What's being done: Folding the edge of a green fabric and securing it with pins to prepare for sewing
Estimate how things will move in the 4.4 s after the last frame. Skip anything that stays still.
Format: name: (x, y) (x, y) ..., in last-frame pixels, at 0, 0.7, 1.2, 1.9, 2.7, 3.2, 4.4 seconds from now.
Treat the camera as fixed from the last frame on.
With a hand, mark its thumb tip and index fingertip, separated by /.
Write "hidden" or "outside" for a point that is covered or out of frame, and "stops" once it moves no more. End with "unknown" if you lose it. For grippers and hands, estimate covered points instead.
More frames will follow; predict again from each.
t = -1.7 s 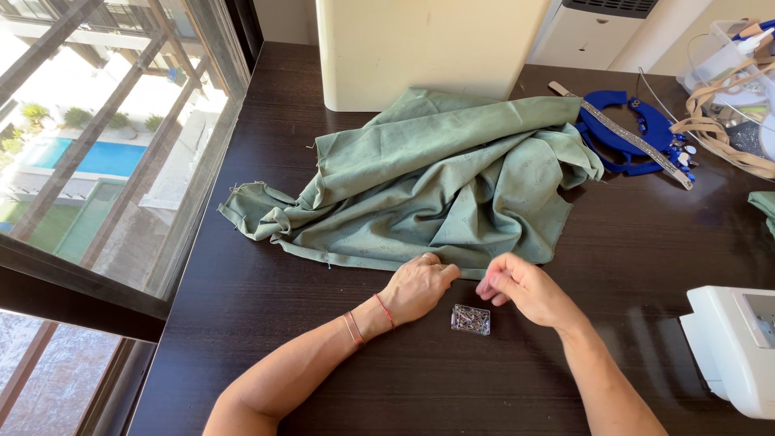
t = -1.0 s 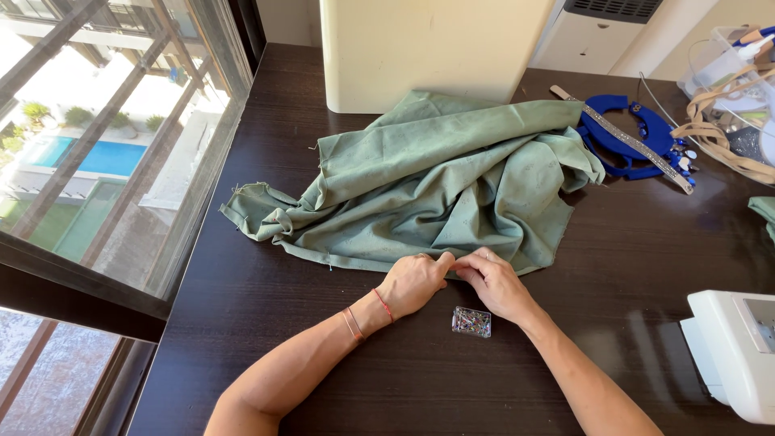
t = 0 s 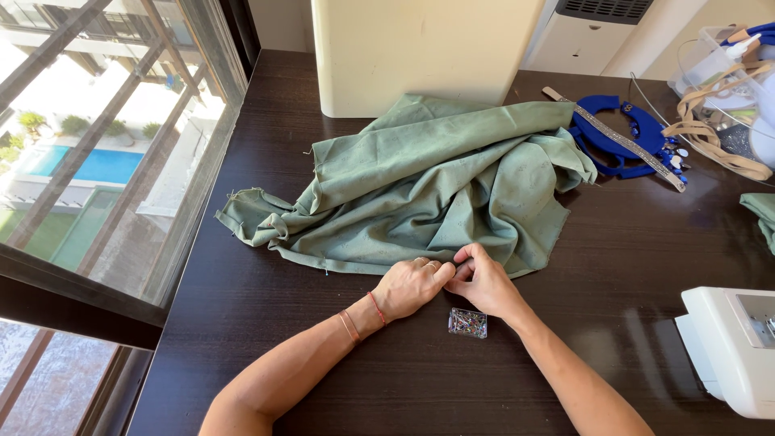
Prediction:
green fabric: (426, 194) (425, 194) (424, 192) (418, 190) (412, 197) stops
left hand: (443, 275)/(441, 274) (442, 271)/(436, 274) (407, 281)/(407, 280) (334, 279)/(340, 273) (316, 284)/(323, 274) (315, 285)/(323, 274) (312, 287)/(306, 286)
right hand: (443, 288)/(457, 264) (438, 290)/(456, 265) (480, 291)/(481, 272) (503, 263)/(501, 253) (503, 302)/(505, 286) (507, 295)/(508, 294) (511, 299)/(529, 299)

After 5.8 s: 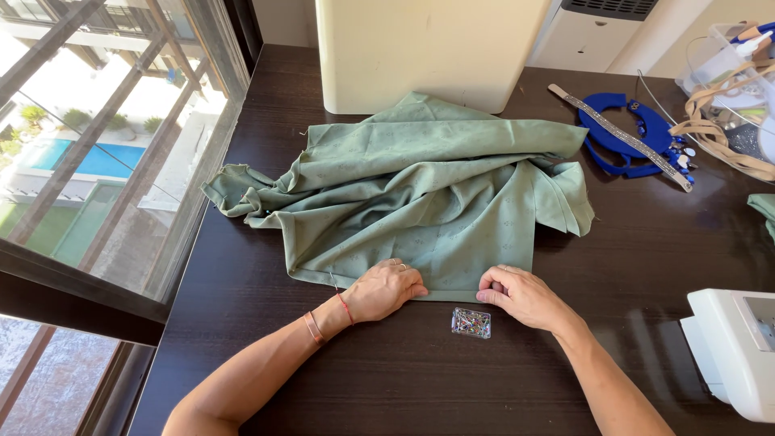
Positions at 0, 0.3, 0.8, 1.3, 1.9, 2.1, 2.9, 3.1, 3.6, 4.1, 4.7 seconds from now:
left hand: (428, 291)/(414, 290) (426, 292)/(414, 288) (412, 278)/(404, 278) (436, 297)/(461, 291) (436, 298)/(465, 295) (431, 301)/(468, 294) (435, 298)/(464, 293) (434, 295)/(463, 294) (460, 304)/(459, 295) (466, 303)/(464, 292) (463, 292)/(458, 293)
right hand: (479, 298)/(487, 294) (480, 298)/(490, 298) (485, 297)/(493, 298) (485, 298)/(487, 292) (473, 324)/(480, 322) (471, 319)/(478, 323) (485, 299)/(491, 301) (482, 305)/(489, 310) (471, 306)/(483, 312) stops

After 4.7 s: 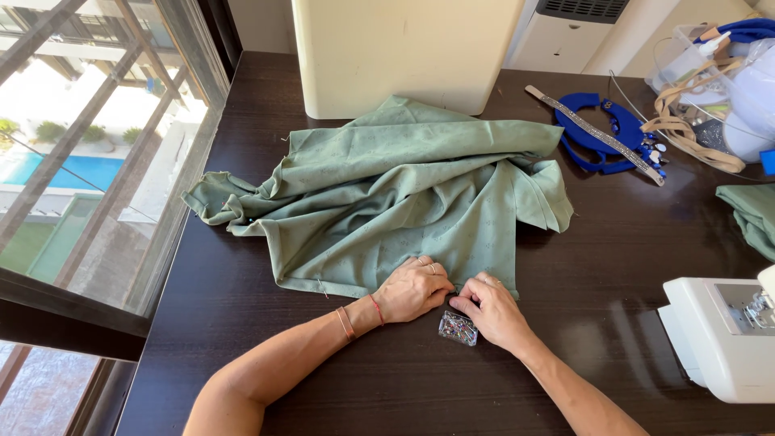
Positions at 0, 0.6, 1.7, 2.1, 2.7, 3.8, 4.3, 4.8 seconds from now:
green fabric: (398, 201) (397, 199) (403, 188) (399, 200) (407, 176) (415, 188) (413, 206) (425, 197)
left hand: (448, 291)/(443, 292) (435, 296)/(436, 275) (457, 285)/(459, 282) (395, 353)/(395, 348) (384, 217)/(384, 215) (366, 148)/(376, 161) (358, 299)/(344, 306) (384, 246)/(386, 244)
right hand: (452, 304)/(466, 305) (473, 308)/(484, 290) (463, 292)/(468, 276) (476, 232)/(461, 204) (496, 192)/(481, 187) (438, 238)/(485, 173) (530, 183)/(534, 160) (449, 351)/(442, 302)

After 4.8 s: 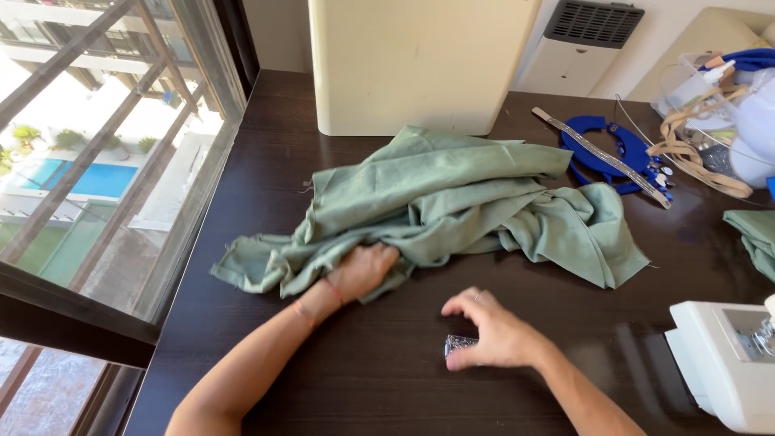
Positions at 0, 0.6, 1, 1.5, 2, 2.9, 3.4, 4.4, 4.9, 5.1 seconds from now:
green fabric: (430, 213) (439, 199) (428, 208) (413, 213) (414, 209) (424, 225) (425, 233) (422, 219) (427, 213) (454, 203)
small clear box of pins: (459, 349) (475, 358) stops
left hand: (389, 260)/(391, 258) (385, 231)/(379, 235) (414, 256)/(402, 255) (476, 182)/(469, 187) (468, 171)/(467, 184) (447, 302)/(425, 299) (436, 292)/(428, 292) (399, 268)/(387, 267) (410, 252)/(400, 249) (414, 242)/(408, 241)
right hand: (450, 366)/(444, 318) (513, 220)/(513, 195) (518, 180)/(516, 174) (483, 187)/(495, 178) (474, 224)/(474, 220) (476, 249)/(472, 238) (474, 270)/(480, 280) (524, 236)/(515, 228) (536, 209)/(529, 202) (569, 153)/(574, 140)

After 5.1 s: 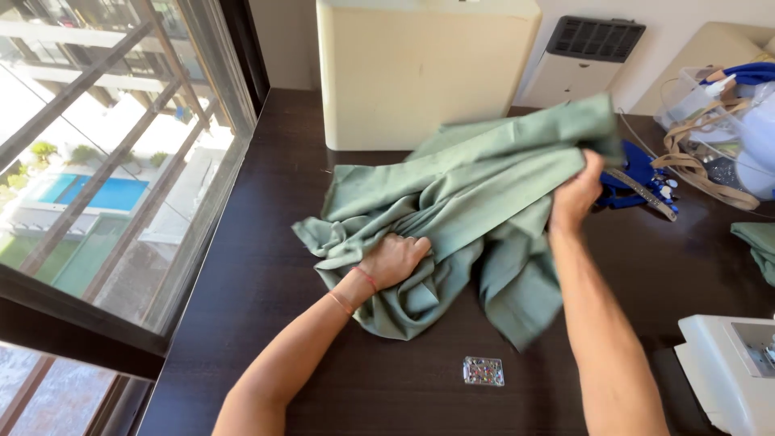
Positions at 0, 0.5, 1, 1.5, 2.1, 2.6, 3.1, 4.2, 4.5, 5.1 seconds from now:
green fabric: (460, 218) (460, 223) (452, 223) (464, 210) (463, 213) (472, 217) (466, 226) (469, 233) stops
left hand: (421, 256)/(415, 255) (387, 236)/(380, 235) (416, 323)/(408, 324) (344, 252)/(344, 247) (343, 307)/(343, 302) (328, 258)/(328, 255) (308, 305)/(310, 297) (334, 317)/(336, 304) (334, 309)/(334, 299) (334, 329)/(329, 327)
right hand: (573, 169)/(578, 156) (509, 279)/(509, 266) (445, 279)/(449, 242) (518, 270)/(500, 246) (438, 275)/(436, 267) (548, 296)/(539, 291) (507, 299)/(499, 295) (491, 337)/(485, 316) (487, 312)/(481, 308) (490, 329)/(489, 329)

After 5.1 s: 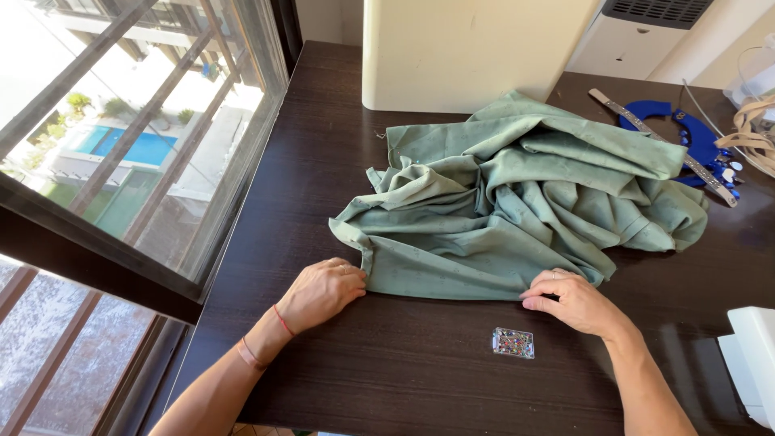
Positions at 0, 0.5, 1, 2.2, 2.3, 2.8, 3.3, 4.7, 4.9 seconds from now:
left hand: (367, 290)/(361, 288) (371, 285)/(361, 285) (369, 290)/(364, 281) (366, 282)/(356, 284) (367, 282)/(357, 281) (370, 282)/(354, 280) (376, 284)/(371, 287) (429, 290)/(461, 298) (397, 296)/(464, 296)
right hand: (524, 302)/(522, 302) (521, 303)/(532, 310) (520, 304)/(525, 298) (512, 293)/(519, 296) (513, 292)/(520, 295) (510, 295)/(526, 303) (509, 297)/(511, 297) (514, 343)/(532, 349) (509, 347)/(517, 341)

